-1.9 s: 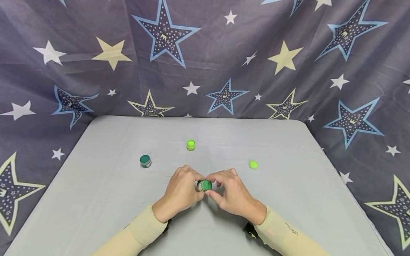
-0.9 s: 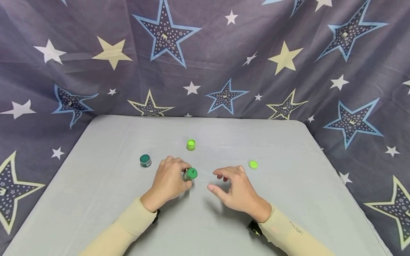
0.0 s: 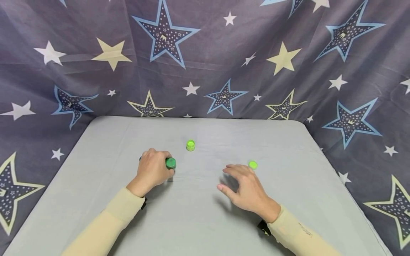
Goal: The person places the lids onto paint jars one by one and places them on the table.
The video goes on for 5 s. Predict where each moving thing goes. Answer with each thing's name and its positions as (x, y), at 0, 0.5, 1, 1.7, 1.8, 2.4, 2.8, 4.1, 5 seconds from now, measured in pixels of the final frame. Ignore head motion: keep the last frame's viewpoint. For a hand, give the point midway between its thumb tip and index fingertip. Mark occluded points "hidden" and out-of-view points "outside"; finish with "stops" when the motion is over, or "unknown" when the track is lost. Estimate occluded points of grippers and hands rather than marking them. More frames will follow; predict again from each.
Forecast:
left hand: (168, 167) (163, 165) (163, 166) (165, 166) (169, 161) (181, 144) (184, 142) (186, 143) (187, 146)
right hand: (215, 177) (221, 179) (223, 181) (226, 184) (226, 184) (229, 183) (231, 183) unknown

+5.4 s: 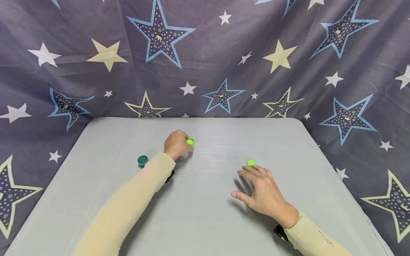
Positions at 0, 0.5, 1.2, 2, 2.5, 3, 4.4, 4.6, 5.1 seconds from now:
lime green paint jar: (190, 142) (190, 144) (194, 152) (193, 164) (190, 171) (190, 177) (187, 182) stops
lime green lid: (251, 163) (251, 163) (251, 163) (251, 163) (251, 163) (251, 163) (248, 162) (246, 163) (240, 166)
left hand: (186, 144) (187, 145) (192, 155) (191, 167) (188, 174) (187, 179) (184, 185) stops

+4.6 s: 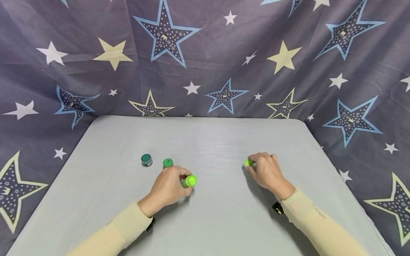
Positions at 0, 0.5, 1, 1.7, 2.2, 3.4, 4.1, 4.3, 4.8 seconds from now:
lime green paint jar: (190, 181) (190, 183) (191, 185) (192, 186) (194, 187) (196, 188) stops
lime green lid: (249, 163) (243, 166) (235, 170) (225, 177) (218, 182) (207, 186) (204, 187) stops
left hand: (187, 184) (188, 186) (187, 188) (188, 188) (190, 189) (193, 189) (194, 190) stops
right hand: (241, 163) (235, 166) (228, 170) (218, 178) (212, 183) (201, 186) (199, 188) stops

